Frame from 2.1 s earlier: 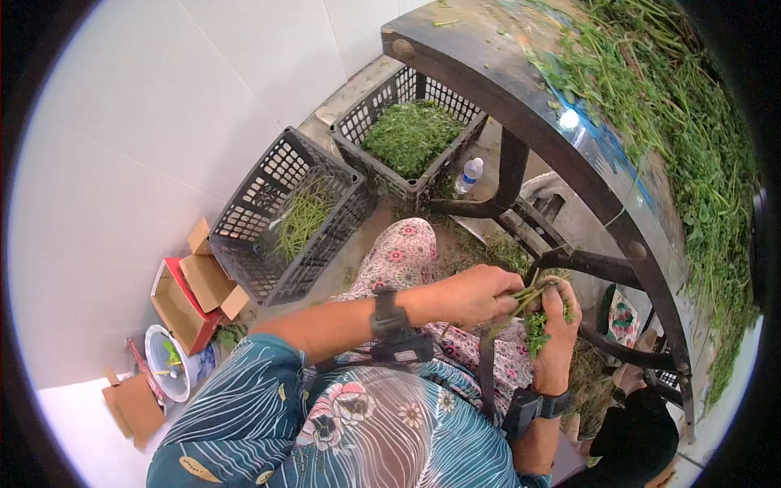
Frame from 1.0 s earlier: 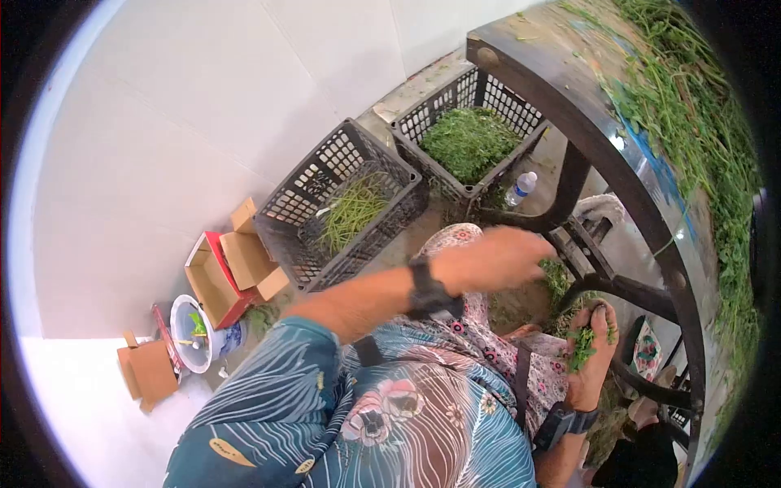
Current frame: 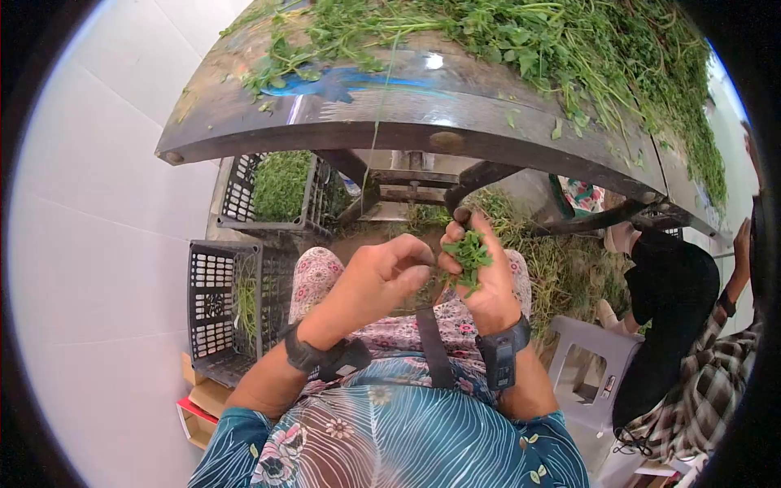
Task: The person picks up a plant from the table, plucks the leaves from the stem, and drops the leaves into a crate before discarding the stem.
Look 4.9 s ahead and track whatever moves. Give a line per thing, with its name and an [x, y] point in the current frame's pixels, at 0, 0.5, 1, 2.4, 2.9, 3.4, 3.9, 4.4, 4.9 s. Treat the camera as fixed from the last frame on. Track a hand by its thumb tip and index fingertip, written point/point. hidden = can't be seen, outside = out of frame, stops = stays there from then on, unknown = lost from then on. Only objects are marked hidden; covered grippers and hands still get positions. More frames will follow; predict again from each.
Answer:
handful of plucked green leaves: [467, 257] [433, 233] [367, 254] hidden hidden hidden hidden hidden hidden
leafy green plant sprig: hidden hidden hidden [554, 37] [539, 31] [611, 5] [634, 2] [486, 96] [388, 79]
left hand: [420, 272]/[425, 262] [431, 244]/[439, 224] [362, 252]/[368, 236] [362, 169]/[392, 158] [401, 153]/[418, 149] [422, 177]/[441, 175] [427, 173]/[448, 177] [435, 99]/[462, 102] [376, 61]/[403, 70]
right hand: [480, 214]/[463, 222] [427, 232]/[432, 203] [408, 275]/[410, 224] [604, 7]/[598, 6] [565, 20]/[569, 38] unknown

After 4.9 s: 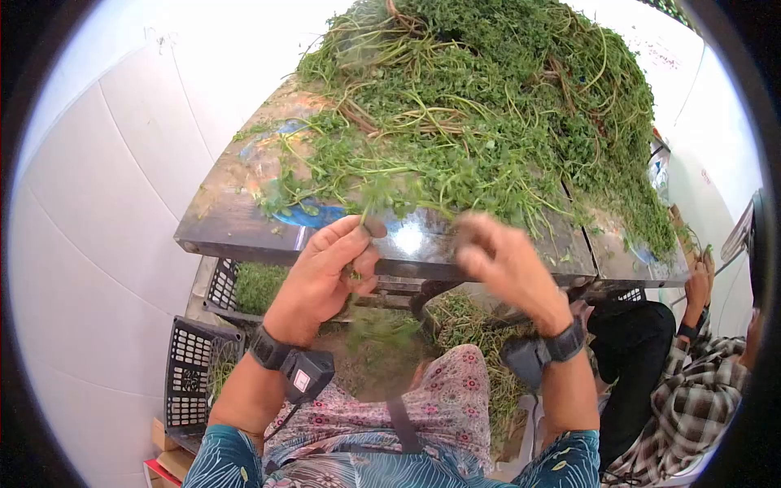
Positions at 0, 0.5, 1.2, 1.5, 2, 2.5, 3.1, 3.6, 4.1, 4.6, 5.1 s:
leafy green plant sprig: [370, 238] [257, 256] [372, 323] [392, 326] [334, 344] [379, 340] [385, 340] [389, 344] [391, 346] stops
left hand: [364, 226]/[379, 232] [240, 253]/[261, 247] [360, 343]/[370, 346] [372, 355]/[381, 351] [345, 342]/[350, 341] [353, 342]/[354, 345] [365, 349]/[363, 347] [370, 356]/[370, 357] [373, 359]/[371, 362] [370, 359]/[369, 358] [372, 362]/[371, 365]
right hand: [463, 257]/[458, 227] [523, 193]/[530, 169] [461, 323]/[462, 271] [426, 309]/[425, 301] [477, 304]/[473, 298] [429, 324]/[423, 321] [395, 344]/[387, 342] [397, 348]/[391, 341] [407, 354]/[404, 346] [392, 356]/[385, 357] [398, 358]/[399, 355]

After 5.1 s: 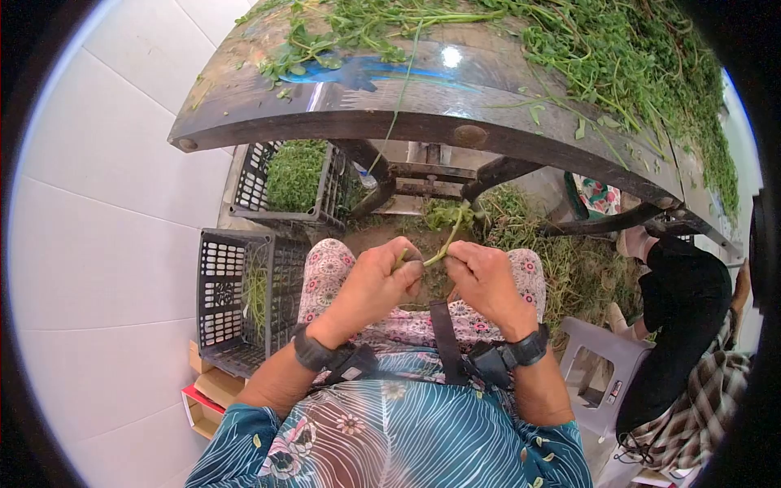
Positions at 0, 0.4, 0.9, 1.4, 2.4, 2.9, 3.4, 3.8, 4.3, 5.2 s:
leafy green plant sprig: [442, 251] [431, 233] [446, 258] [440, 242] [419, 259] [437, 267] [437, 248] [422, 262] [248, 289] [387, 263]
left hand: [417, 266]/[415, 270] [399, 249]/[402, 255] [429, 279]/[426, 278] [421, 268]/[417, 274] [412, 272]/[407, 282] [425, 283]/[419, 292] [413, 283]/[418, 276] [413, 281]/[412, 285] [219, 262]/[234, 256] [393, 220]/[422, 208]
right hand: [451, 262]/[452, 258] [478, 267]/[468, 259] [462, 251]/[451, 251] [532, 232]/[509, 227] [512, 228]/[513, 217] [456, 263]/[450, 262] [525, 226]/[521, 224] [472, 231]/[466, 225] [465, 230]/[462, 232] [397, 263]/[399, 234]

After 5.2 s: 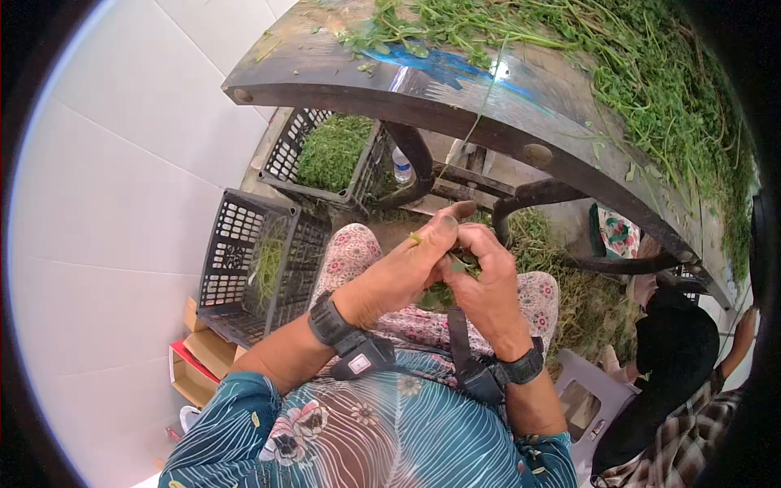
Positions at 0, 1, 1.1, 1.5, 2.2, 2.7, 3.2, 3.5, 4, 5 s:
leafy green plant sprig: [433, 259] [446, 269] [450, 266] [455, 262] [452, 250] [450, 240] [448, 241] [453, 240] [451, 240] [459, 247]
left hand: [453, 218]/[474, 213] [453, 249]/[442, 244] [454, 253]/[443, 246] [452, 252]/[449, 245] [450, 237]/[444, 233] [454, 244]/[455, 240] [457, 249]/[458, 249] [450, 260]/[454, 254] [446, 259]/[454, 251] [464, 256]/[468, 253]
right hand: [442, 261]/[451, 233] [458, 260]/[460, 246] [462, 262]/[462, 249] [493, 244]/[490, 235] [459, 271]/[458, 248] [454, 274]/[458, 254] [448, 280]/[455, 261] [449, 282]/[454, 263] [463, 276]/[465, 259] [479, 267]/[466, 263]

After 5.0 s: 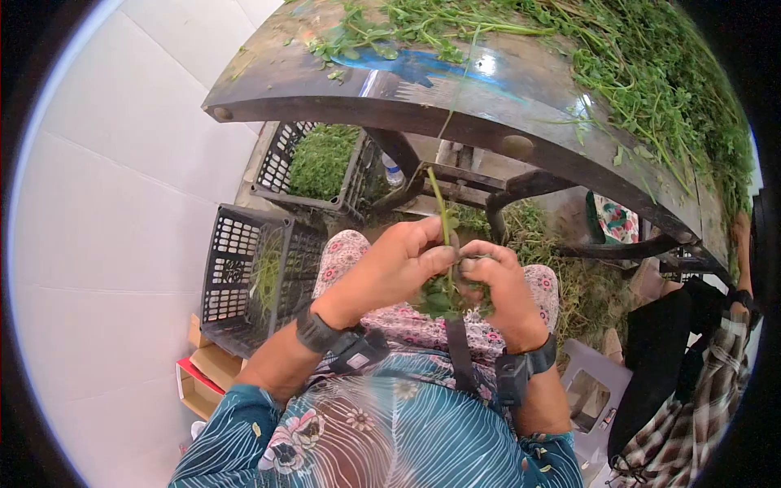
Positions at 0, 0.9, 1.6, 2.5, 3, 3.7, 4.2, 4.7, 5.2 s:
leafy green plant sprig: [445, 248] [445, 226] [452, 226] [443, 225] [422, 215] [452, 237] [446, 240] [393, 217] [410, 224]
left hand: [450, 256]/[456, 253] [435, 225]/[435, 217] [429, 219]/[429, 213] [460, 239]/[470, 237] [435, 209]/[449, 227] [464, 261]/[465, 264] [456, 259]/[455, 266] [424, 213]/[441, 222] [444, 220]/[463, 214]
right hand: [467, 266]/[455, 262] [461, 268]/[463, 257] [490, 252]/[483, 238] [521, 236]/[517, 214] [521, 232]/[507, 220] [505, 232]/[501, 228] [499, 239]/[495, 232] [605, 234]/[606, 223] [436, 278]/[438, 257]

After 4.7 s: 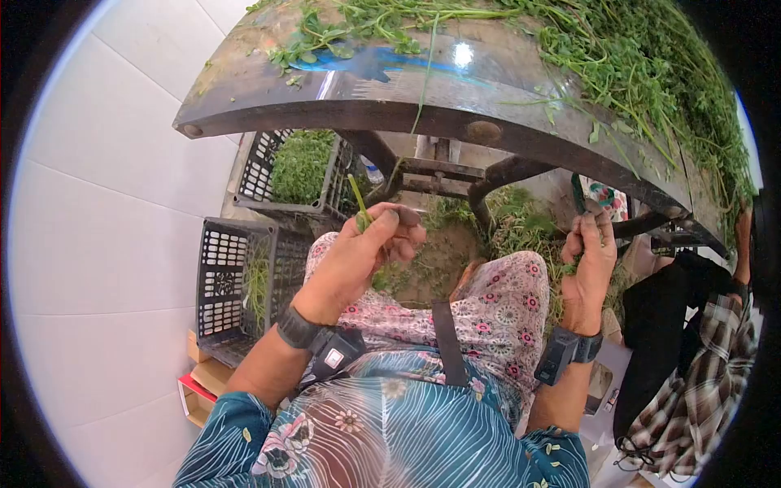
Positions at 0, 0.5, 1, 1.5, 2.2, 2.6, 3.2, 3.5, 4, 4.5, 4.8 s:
leafy green plant sprig: [364, 217] [382, 222] [391, 227] [431, 230] [430, 223] [425, 222] [428, 218] [444, 236] [441, 232] [445, 239] [444, 238]
left hand: [393, 210]/[414, 218] [412, 215]/[434, 208] [419, 225]/[437, 220] [417, 255]/[418, 248] [417, 249]/[411, 242] [416, 244]/[419, 242] [412, 244]/[418, 245] [423, 257]/[428, 258] [419, 254]/[422, 257] [423, 259]/[427, 259] [424, 259]/[428, 259]
right hand: [588, 215]/[588, 204] [413, 275]/[415, 253] [424, 259]/[426, 242] [438, 263]/[435, 250] [429, 279]/[430, 264] [426, 281]/[422, 271] [480, 240]/[472, 229] [463, 246]/[457, 231] [458, 248]/[454, 242] [457, 248]/[451, 243] [450, 252]/[447, 245]

